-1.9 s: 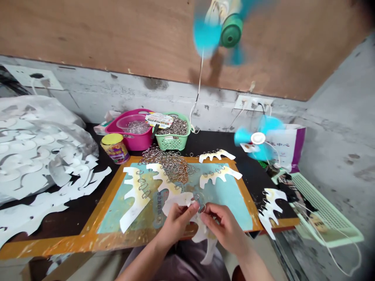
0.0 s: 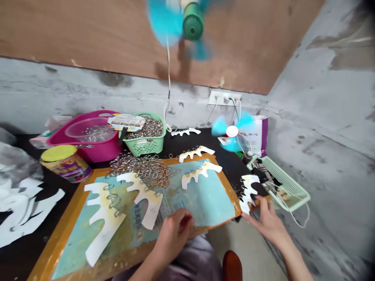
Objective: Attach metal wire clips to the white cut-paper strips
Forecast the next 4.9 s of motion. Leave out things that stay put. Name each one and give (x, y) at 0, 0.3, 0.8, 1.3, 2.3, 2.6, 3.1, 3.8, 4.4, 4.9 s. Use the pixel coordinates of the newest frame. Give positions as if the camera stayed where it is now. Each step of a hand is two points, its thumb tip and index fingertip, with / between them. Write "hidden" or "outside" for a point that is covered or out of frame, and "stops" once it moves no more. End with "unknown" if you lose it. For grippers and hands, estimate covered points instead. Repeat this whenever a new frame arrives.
white paper strip with wire clips: (247, 192) (255, 198) (202, 225) (211, 221) (210, 217) (209, 218) (208, 214) (211, 210) (211, 215) (210, 223)
left hand: (192, 219)/(192, 225) (219, 215)/(218, 226) (172, 206)/(173, 204) (214, 215)/(217, 215) (215, 216)/(212, 220) (214, 215)/(212, 219) (216, 231)/(217, 219) (210, 226)/(215, 211) (201, 225)/(201, 201) (211, 218)/(207, 223)
right hand: (246, 210)/(255, 197) (239, 213)/(235, 212) (220, 214)/(214, 211) (227, 221)/(220, 211) (220, 215)/(218, 217) (221, 214)/(219, 218) (223, 222)/(218, 219) (219, 214)/(216, 212) (220, 212)/(222, 196) (214, 212)/(217, 222)

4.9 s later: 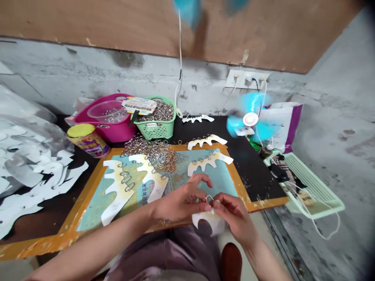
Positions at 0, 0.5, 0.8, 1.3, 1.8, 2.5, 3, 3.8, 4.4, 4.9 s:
white paper strip with wire clips: (204, 217) (191, 203) (176, 202) (176, 218) (173, 213) (174, 209) (169, 203) (172, 217) (171, 209) (170, 218)
left hand: (210, 209)/(206, 213) (169, 196)/(177, 205) (190, 212)/(196, 207) (191, 218)/(191, 220) (187, 210)/(190, 216) (165, 201)/(175, 206) (171, 205)/(177, 207) (176, 222)/(185, 219) (174, 206)/(173, 209) (177, 208)/(177, 212)
right hand: (215, 204)/(216, 214) (208, 199)/(209, 211) (202, 209)/(199, 214) (194, 202)/(199, 216) (198, 205)/(196, 216) (196, 226)/(198, 229) (177, 217)/(186, 225) (187, 212)/(188, 222) (177, 212)/(182, 216) (176, 218)/(188, 226)

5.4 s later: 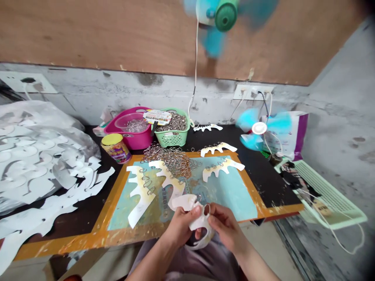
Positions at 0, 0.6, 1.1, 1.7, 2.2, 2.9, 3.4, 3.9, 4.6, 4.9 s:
white paper strip with wire clips: (197, 216) (220, 186) (201, 137) stops
white paper strip with wire clips: (223, 166) (223, 166) (223, 166) (217, 181) (232, 194) (219, 197) (211, 195) (210, 195) (218, 205) (223, 196)
left hand: (199, 210)/(200, 218) (210, 244)/(213, 215) (204, 211)/(203, 219) (226, 191)/(226, 196) (230, 203)/(222, 200) (211, 208)/(204, 209) (208, 203)/(197, 199) (211, 204)/(197, 199) (219, 231)/(211, 213) (229, 219)/(233, 209)
right hand: (210, 218)/(210, 226) (229, 184)/(225, 192) (211, 135)/(210, 134) (230, 189)/(233, 182) (231, 211)/(234, 203) (217, 201)/(219, 204) (224, 196)/(222, 193) (217, 197)/(216, 197) (224, 204)/(225, 208) (232, 197)/(231, 201)

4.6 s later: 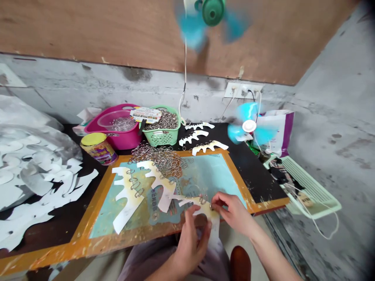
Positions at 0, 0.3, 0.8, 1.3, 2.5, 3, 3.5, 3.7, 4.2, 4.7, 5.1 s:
white paper strip with wire clips: (204, 208) (213, 197) (223, 187) (226, 181) (224, 180) (226, 183) (230, 182) (231, 182) (234, 182) (239, 182) (238, 182)
left hand: (209, 231)/(201, 213) (218, 218)/(222, 208) (221, 197)/(225, 189) (221, 197)/(220, 201) (221, 199)/(222, 201) (221, 198)/(222, 202) (221, 200)/(223, 202) (221, 200)/(223, 201) (219, 201)/(223, 202) (223, 196)/(225, 197) (218, 196)/(218, 202)
right hand: (215, 203)/(215, 207) (222, 195)/(221, 200) (224, 197)/(221, 200) (227, 198)/(221, 198) (231, 201)/(223, 198) (228, 199)/(223, 201) (232, 207)/(225, 203) (232, 206)/(225, 194) (229, 211)/(227, 193) (228, 211)/(231, 192) (228, 208)/(225, 194)

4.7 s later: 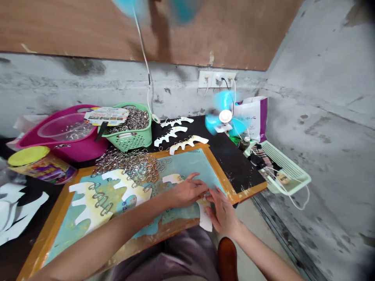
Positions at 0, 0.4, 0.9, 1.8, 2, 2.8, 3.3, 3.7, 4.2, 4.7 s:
left hand: (203, 194)/(205, 195) (198, 195)/(199, 201) (195, 201)/(204, 197) (198, 206)/(207, 196) (197, 203)/(205, 196) (201, 197)/(205, 196) (203, 200)/(204, 200) (203, 208)/(205, 201) (202, 196)/(202, 200) (196, 206)/(199, 208)
right hand: (209, 208)/(209, 190) (209, 206)/(204, 192) (206, 201)/(199, 195) (209, 204)/(205, 190) (209, 205)/(204, 193) (209, 200)/(204, 201) (216, 205)/(206, 199) (213, 209)/(208, 198) (208, 201)/(206, 205) (208, 207)/(203, 204)

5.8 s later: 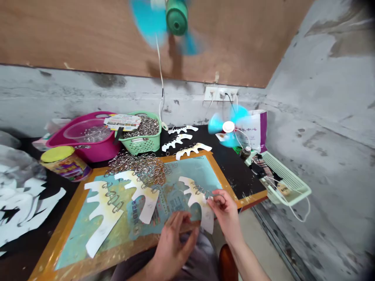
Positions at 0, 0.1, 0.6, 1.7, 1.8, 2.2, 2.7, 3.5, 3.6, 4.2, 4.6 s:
white paper strip with wire clips: (198, 197) (197, 199) (186, 215) (182, 205) (181, 205) (178, 200) (186, 210) (189, 208) stops
left hand: (196, 225)/(195, 220) (198, 226)/(198, 224) (193, 215)/(192, 218) (181, 205)/(179, 200) (180, 203)/(179, 201) (183, 204)/(179, 205) (203, 261)/(206, 248) (195, 208)/(197, 211) (198, 212)/(197, 210) (194, 209)/(196, 213) (194, 210)/(197, 210)
right hand: (209, 198)/(213, 196) (208, 200)/(212, 195) (199, 217)/(204, 226) (191, 202)/(189, 202) (191, 203)/(189, 201) (192, 202)/(189, 201) (196, 204)/(193, 209) (204, 208)/(195, 208) (204, 205)/(194, 206) (205, 206)/(194, 205) (204, 211)/(197, 210)

